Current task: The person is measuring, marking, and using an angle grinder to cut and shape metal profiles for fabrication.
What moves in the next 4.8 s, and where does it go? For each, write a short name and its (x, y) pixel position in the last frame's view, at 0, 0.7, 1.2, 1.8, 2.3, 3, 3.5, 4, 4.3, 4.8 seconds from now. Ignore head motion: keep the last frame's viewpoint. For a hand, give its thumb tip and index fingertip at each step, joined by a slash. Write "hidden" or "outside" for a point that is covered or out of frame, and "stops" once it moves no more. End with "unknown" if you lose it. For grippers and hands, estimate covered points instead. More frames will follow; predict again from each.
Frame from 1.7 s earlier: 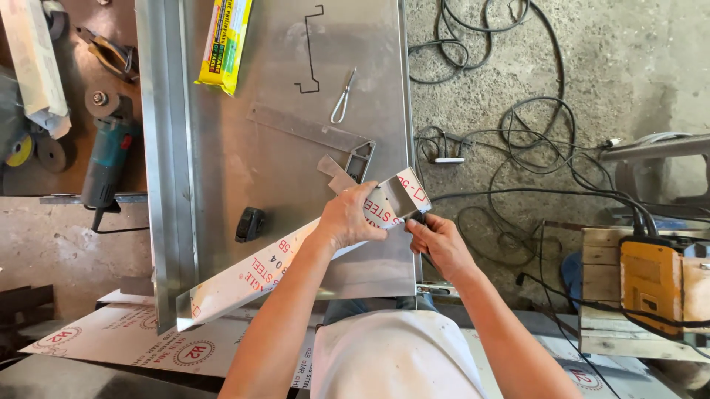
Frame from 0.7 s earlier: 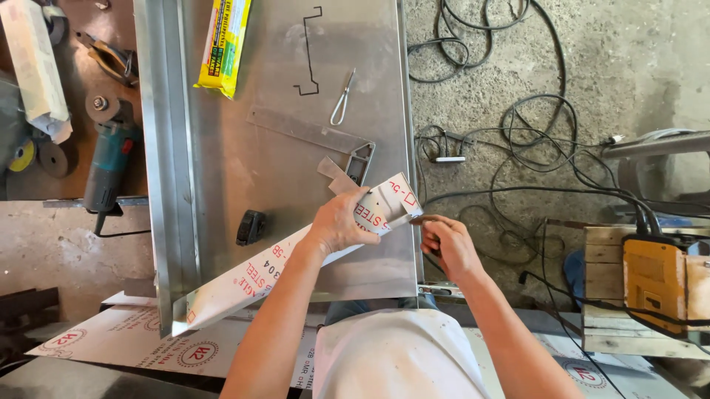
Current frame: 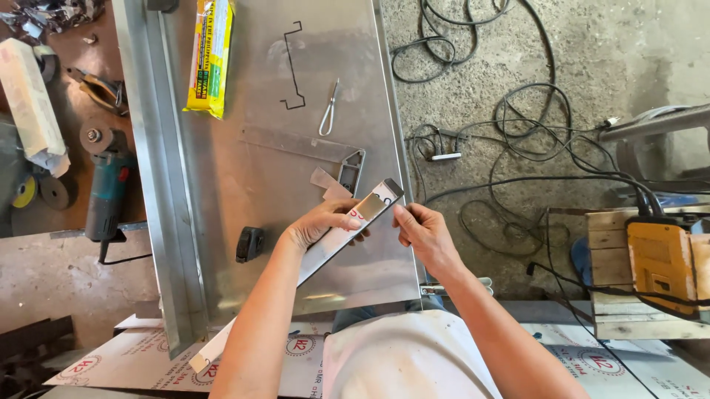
stainless steel profile with white printed film: (307, 266) (308, 269) (284, 280) (302, 280) stops
small black-handled blade: (404, 214) (404, 216) (402, 211) (413, 212) (411, 209) (411, 209) (409, 208) (408, 204) (418, 219) (410, 210)
left hand: (354, 225)/(373, 212) (363, 226)/(381, 215) (376, 234)/(368, 198) (386, 226)/(375, 202) (386, 226)/(375, 200) (383, 222)/(372, 200) stops
right hand: (398, 209)/(401, 227) (385, 223)/(382, 220) (391, 218)/(388, 218) (399, 212)/(398, 213) (400, 209)/(401, 212) (394, 209)/(395, 213) (394, 209)/(395, 213) (400, 208)/(401, 211) (398, 214)/(397, 217) (395, 212)/(396, 213)

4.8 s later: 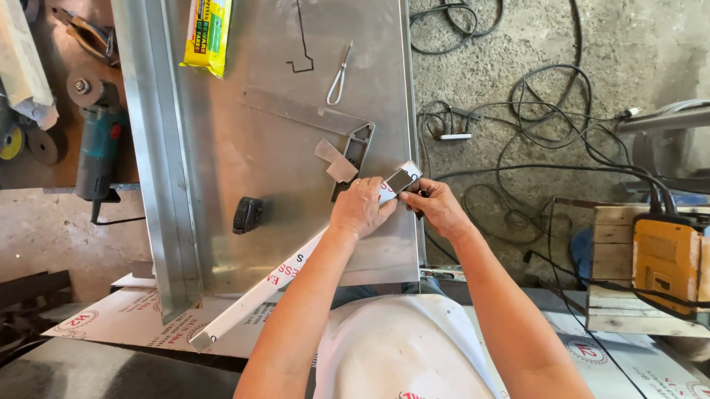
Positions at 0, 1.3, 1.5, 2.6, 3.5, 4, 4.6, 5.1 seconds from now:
stainless steel profile with white printed film: (303, 257) (304, 257) (304, 256) (303, 256) (327, 275) (320, 286) stops
small black-handled blade: (420, 195) (434, 189) (441, 191) (441, 183) (436, 200) (432, 197) (441, 207) (439, 204)
left hand: (395, 203)/(380, 186) (397, 202)/(379, 191) (397, 203)/(379, 191) (395, 204)/(378, 191) (411, 241)/(407, 203) (397, 233)/(377, 200) (403, 237)/(390, 208) (403, 235)/(387, 204)
right hand: (405, 196)/(405, 197) (421, 186)/(419, 186) (429, 185)/(424, 185) (427, 181)/(424, 184) (427, 202)/(434, 201) (412, 199)/(427, 194) (439, 187)/(440, 211) (426, 203)/(427, 213)

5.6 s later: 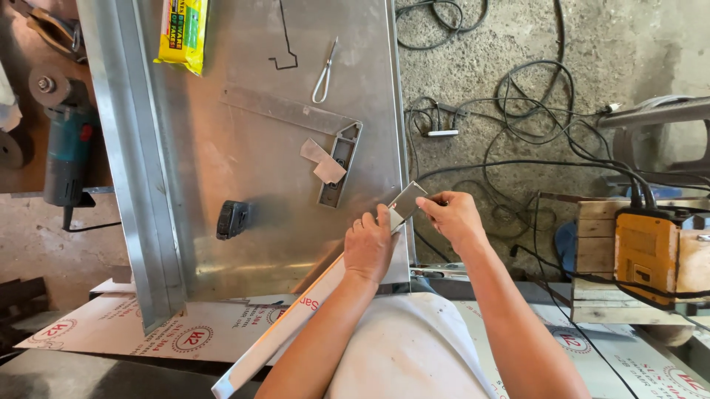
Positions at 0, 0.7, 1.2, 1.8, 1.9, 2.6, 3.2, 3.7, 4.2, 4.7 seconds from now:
stainless steel profile with white printed film: (318, 290) (308, 284) (309, 278) (305, 274) (306, 272) (332, 304) (335, 311) (286, 324) (160, 335) (232, 261)
small black-handled blade: (435, 203) (432, 202) (442, 197) (429, 196) (435, 202) (416, 196) (403, 195) (431, 131) hidden hidden
left hand: (395, 236)/(380, 205) (396, 236)/(372, 200) (394, 233)/(368, 194) (381, 238)/(363, 178) (383, 246)/(363, 180) (374, 260)/(358, 201) (380, 259)/(347, 201) (319, 285)/(311, 223) (224, 296)/(221, 226) (338, 237)/(316, 194)
right hand: (419, 199)/(425, 210) (433, 205)/(434, 210) (451, 190)/(449, 185) (418, 203)/(421, 211) (423, 207)/(428, 213) (395, 205)/(399, 190) (400, 191)/(403, 187) (428, 115)/(427, 128) outside (164, 220)/(180, 203)

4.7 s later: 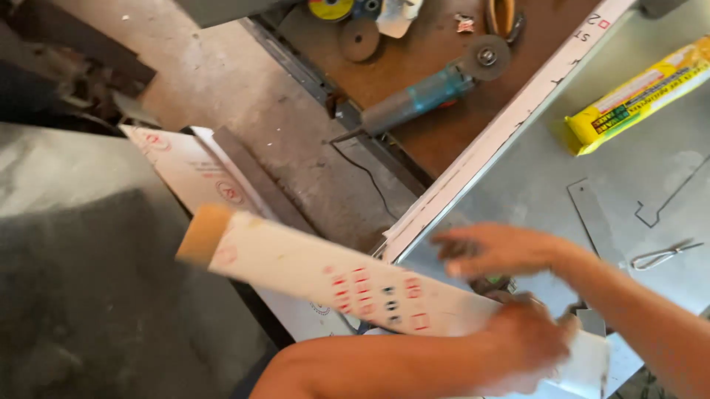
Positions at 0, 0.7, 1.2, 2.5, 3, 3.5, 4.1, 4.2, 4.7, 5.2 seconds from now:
stainless steel profile with white printed film: (383, 297) (464, 384) outside outside outside (524, 296) (593, 371) (567, 394) (491, 362) (442, 369)
left hand: outside/(560, 357) (372, 376)/(384, 344) (305, 389)/(373, 347) outside outside outside/(555, 385) outside outside (513, 395)/(529, 377) outside/(527, 376)
right hand: (450, 271)/(433, 241) outside outside outside outside outside outside outside/(515, 387) (466, 382)/(449, 363) (572, 376)/(568, 373)

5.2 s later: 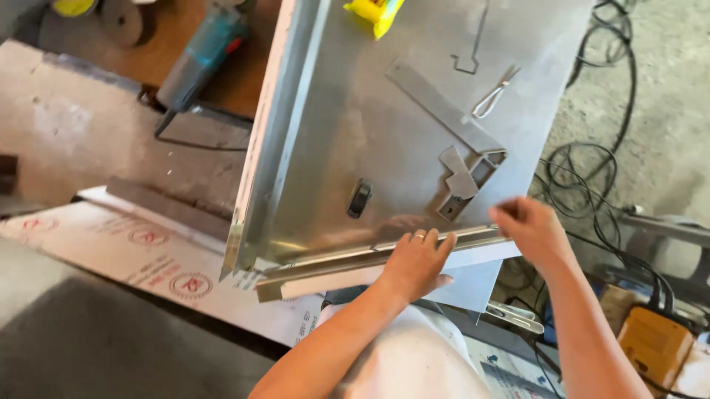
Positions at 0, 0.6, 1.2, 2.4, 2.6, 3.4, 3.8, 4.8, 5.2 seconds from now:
stainless steel profile with white printed film: (390, 264) (405, 252) stops
black tape measure: (358, 198) (371, 194) (460, 261) (541, 298) (527, 253) (526, 235) (523, 234) (527, 231) (430, 186)
metal scriber with loop handle: (495, 94) (502, 102) (513, 268) (604, 288) (652, 250) (604, 262) (604, 260) (600, 256) (597, 257)
left hand: (445, 270)/(452, 232) (379, 210)/(368, 183) (469, 285)/(466, 248) (578, 329)/(574, 290) (564, 260)/(545, 256) (544, 235)/(526, 232) (542, 236)/(524, 233) (556, 231)/(549, 214) (459, 183)/(444, 157)
right hand: (492, 216)/(492, 215) (510, 90)/(518, 96) (478, 261)/(461, 265) (551, 295)/(543, 286) (589, 246)/(583, 241) (566, 254)/(570, 240) stops

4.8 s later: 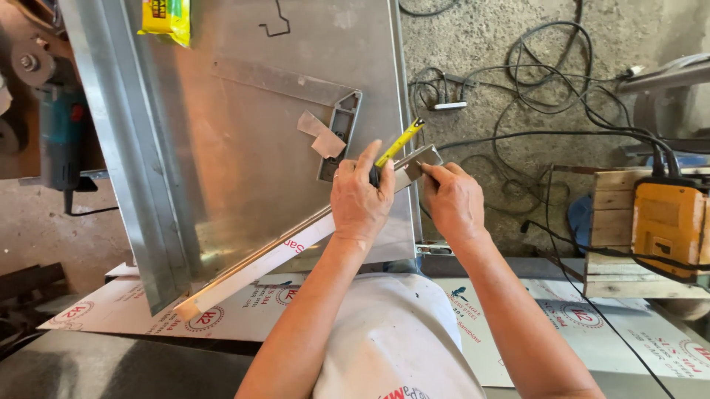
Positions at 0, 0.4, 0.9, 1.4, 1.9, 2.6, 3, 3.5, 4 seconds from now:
stainless steel profile with white printed film: (307, 234) (307, 234) (310, 236) (310, 239) (309, 238) (308, 241) (315, 252) (319, 248) (301, 247)
black tape measure: (374, 175) (290, 169) (273, 192) stops
metal scriber with loop handle: (426, 174) (427, 175) (426, 176) (442, 200) (427, 172) (446, 191) (398, 108) (443, 141) (497, 179)
metal try square: (322, 92) (322, 92) (322, 92) (322, 92) (322, 92) (322, 92) (322, 92) (303, 89) (434, 166)
left hand: (388, 166)/(377, 151) (304, 157)/(276, 140) (414, 195)/(380, 172) (415, 191)/(382, 184) (413, 191)/(380, 185) (409, 192)/(377, 186) (403, 193)/(376, 177) (317, 187)/(299, 167) (383, 181)/(387, 167)
right hand: (427, 177)/(423, 166) (425, 176)/(424, 167) (426, 176)/(425, 166) (440, 199)/(440, 193) (430, 176)/(428, 167) (445, 188)/(444, 182) (383, 123)/(407, 125) (312, 102)/(347, 89) (462, 189)/(463, 193)

